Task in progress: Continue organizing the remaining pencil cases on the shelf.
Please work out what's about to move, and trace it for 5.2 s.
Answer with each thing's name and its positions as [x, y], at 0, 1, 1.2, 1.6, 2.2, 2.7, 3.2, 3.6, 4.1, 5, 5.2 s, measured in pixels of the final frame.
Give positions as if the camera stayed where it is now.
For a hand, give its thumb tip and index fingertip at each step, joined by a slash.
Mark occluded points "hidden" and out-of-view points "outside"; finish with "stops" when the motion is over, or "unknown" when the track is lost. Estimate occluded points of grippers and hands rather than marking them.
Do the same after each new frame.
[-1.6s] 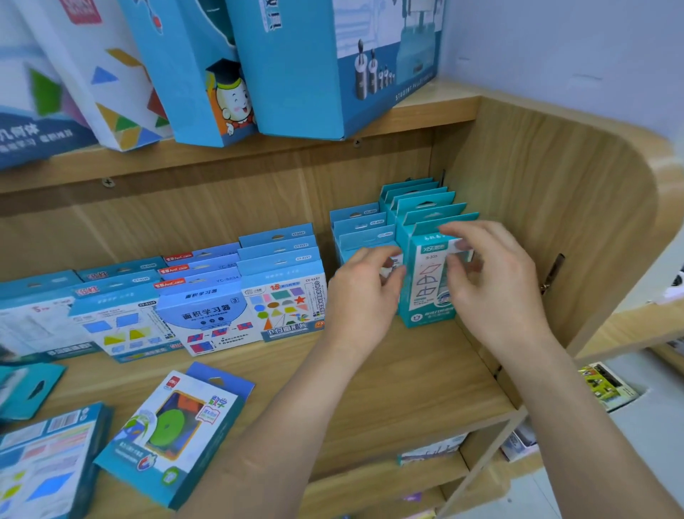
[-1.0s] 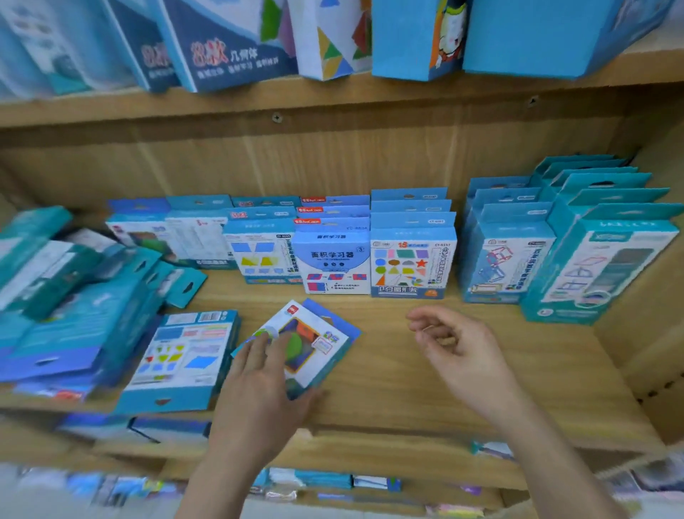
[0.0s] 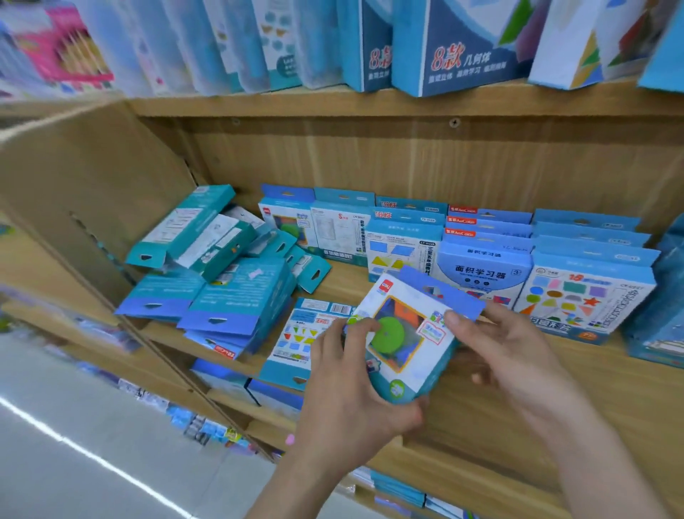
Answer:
white and teal box with green disc window: [406, 335] [350, 256] [376, 278] [372, 329] [337, 360] stops
box with blue and yellow shapes: [302, 342] [330, 351] [335, 338] [336, 255] [298, 234] [373, 270] [394, 268] [400, 268] [392, 266] stops
tall teal geometry kit box: [182, 225] [182, 225] [182, 225] [182, 225] [182, 225] [182, 225] [182, 225] [182, 225] [182, 225] [182, 225] [166, 217]
left hand: [426, 408]/[388, 327] [300, 357]/[337, 331] [297, 311]/[316, 307] [294, 213]/[303, 221] [275, 195]/[264, 205] [370, 227]/[370, 227] [380, 258]/[374, 211] [386, 251]/[383, 203] [381, 248]/[383, 193] [141, 283]/[156, 247] [100, 246]/[131, 230]
right hand: [444, 315]/[443, 306] [377, 263]/[391, 231] [408, 277]/[422, 251] [406, 319]/[420, 299] [362, 354]/[382, 347] [391, 274]/[408, 230] [423, 282]/[444, 235] [449, 273]/[441, 235] [445, 286]/[446, 246] [202, 259]/[180, 239] [172, 254]/[157, 200]

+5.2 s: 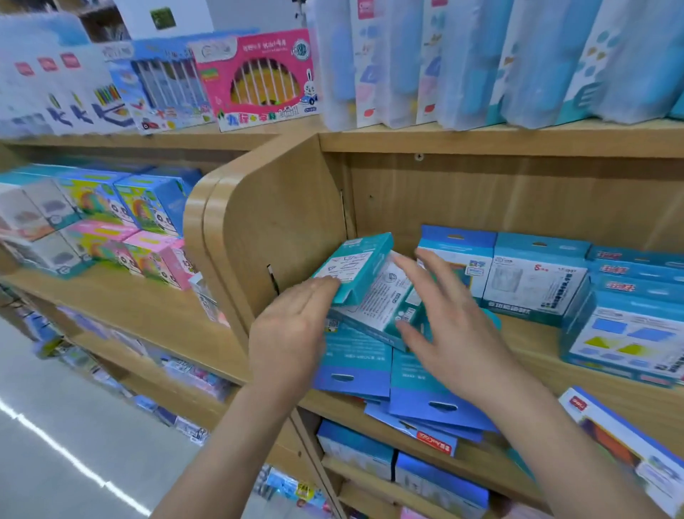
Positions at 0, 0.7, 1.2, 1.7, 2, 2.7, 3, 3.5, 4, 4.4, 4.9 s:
tall teal geometry kit box: [355, 268] [466, 284] [472, 316] [492, 311] [502, 313] outside outside outside outside outside outside
white and teal box with line drawings: [385, 300] [385, 300] [382, 289] [389, 266] [370, 231] outside outside outside stops
left hand: [315, 309]/[336, 287] [378, 320]/[383, 314] [421, 345]/[386, 282] [372, 319]/[373, 278] [320, 254]/[329, 236] [676, 452]/[667, 405] outside outside outside outside outside
right hand: [395, 319]/[391, 255] [463, 244]/[452, 252] [460, 276]/[497, 240] [492, 273]/[484, 262] [505, 269]/[494, 258] outside outside outside outside unknown

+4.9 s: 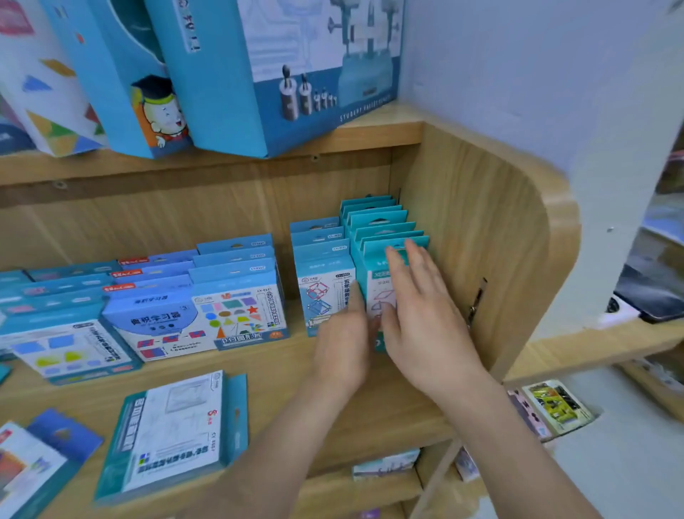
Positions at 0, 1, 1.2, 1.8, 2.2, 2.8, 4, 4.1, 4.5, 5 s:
white and teal box with line drawings: [174, 430] [174, 430] [174, 430] [188, 425] [191, 437] [104, 438] outside outside outside outside
left hand: [372, 310]/[354, 270] [374, 292]/[358, 246] [360, 303]/[348, 260] [192, 441]/[165, 405] outside/[182, 470] [119, 514]/[101, 453] outside outside outside outside
right hand: [384, 299]/[392, 240] [377, 295]/[393, 236] [384, 308]/[387, 253] [267, 404]/[270, 353] [227, 423]/[227, 376] [117, 436]/[112, 396] outside outside outside outside

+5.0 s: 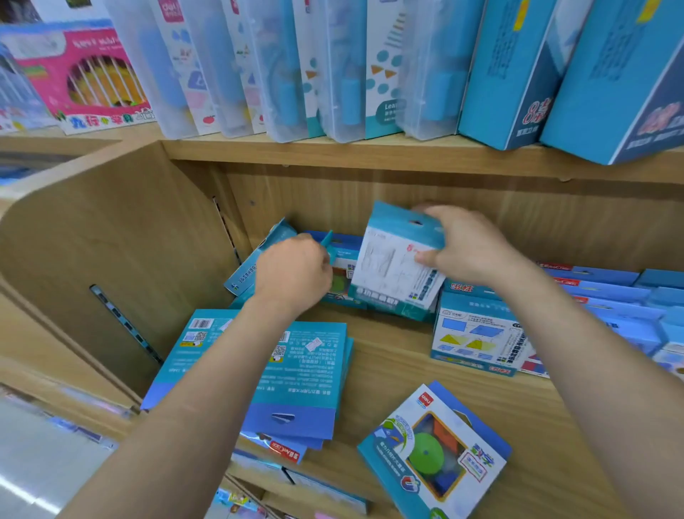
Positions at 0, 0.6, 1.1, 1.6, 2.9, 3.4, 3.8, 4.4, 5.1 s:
white and teal box with line drawings: [399, 262] [387, 305] [387, 305] hidden [402, 293] stops
tall teal geometry kit box: [321, 248] [337, 272] [329, 240] [351, 271] [546, 391] [557, 379] [580, 397] [622, 472] outside
left hand: [321, 256]/[321, 259] [321, 235]/[331, 220] [274, 179]/[282, 165] [315, 236]/[324, 228] [385, 281]/[383, 241] [519, 396]/[513, 364] [550, 434]/[531, 412] [598, 499]/[587, 442] outside
right hand: [417, 252]/[408, 207] [370, 272]/[374, 212] [331, 264]/[333, 227] [352, 248]/[350, 228] [565, 374]/[568, 339] [587, 373]/[579, 332] [509, 394]/[651, 339] [554, 420]/[679, 383] outside

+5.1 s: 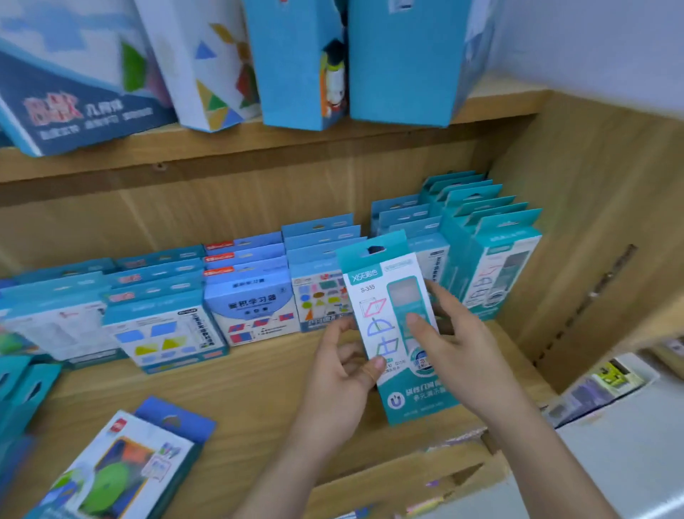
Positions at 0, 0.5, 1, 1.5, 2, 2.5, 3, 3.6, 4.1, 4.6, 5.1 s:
white and teal box with green disc window: [120, 476] [120, 476] [120, 476] [120, 476] [120, 476] [120, 476] [120, 476] [120, 476] [142, 465] [230, 432] [239, 432]
tall teal geometry kit box: [395, 326] [508, 288] [506, 280] [505, 278] [465, 313] stops
left hand: [379, 359]/[366, 325] [471, 315]/[463, 283] [464, 311]/[444, 264] [465, 325]/[454, 271] [350, 289]/[351, 227] [323, 301]/[306, 239] [315, 306]/[299, 240] [306, 307]/[291, 242] [208, 480]/[138, 432] [222, 458]/[168, 428] [247, 450]/[181, 419]
right hand: [406, 313]/[405, 283] [535, 279]/[560, 216] [521, 271]/[523, 221] [500, 263]/[511, 213] [495, 250]/[503, 201] [340, 242]/[369, 215] [339, 229]/[349, 228] [336, 246]/[345, 193] [272, 345]/[256, 297] [264, 406]/[257, 365] [264, 424]/[241, 377]

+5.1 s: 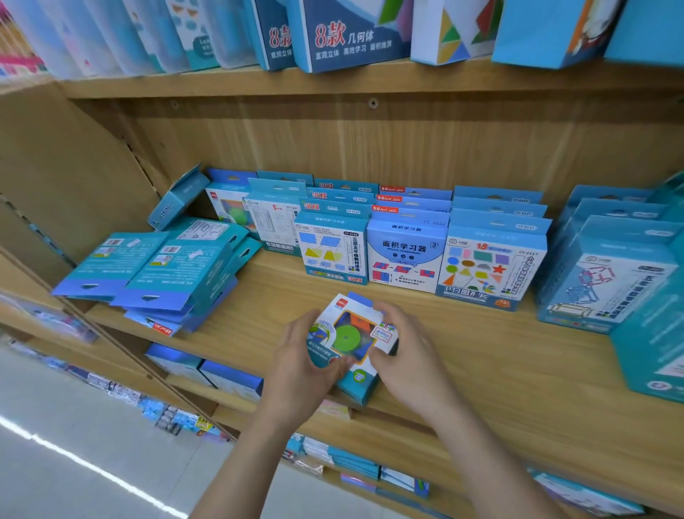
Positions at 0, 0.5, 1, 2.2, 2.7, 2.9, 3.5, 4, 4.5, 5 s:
white and teal box with green disc window: [353, 342] [357, 342] [380, 341] [403, 327] [394, 322] [346, 294] [229, 234] [226, 218] [259, 173] [209, 147]
light blue box with wireframe cubes: [177, 198] [177, 198] [177, 198] [177, 198] [177, 198] [177, 198] [189, 188] [172, 200] [244, 265] [216, 254]
left hand: [355, 357]/[318, 310] [351, 355]/[317, 333] [349, 334]/[339, 319] [371, 339]/[368, 313] [356, 322]/[354, 296] [281, 269]/[282, 250] [174, 200]/[165, 181] [154, 187]/[138, 136] [244, 272]/[254, 238] [203, 211]/[234, 220]
right hand: [375, 345]/[370, 299] [391, 344]/[398, 292] [415, 329]/[430, 283] [484, 313]/[458, 296] [399, 320]/[409, 278] [351, 293]/[362, 265] [238, 214]/[256, 197] [242, 192]/[237, 175] [278, 155]/[282, 113] [214, 133]/[226, 101]

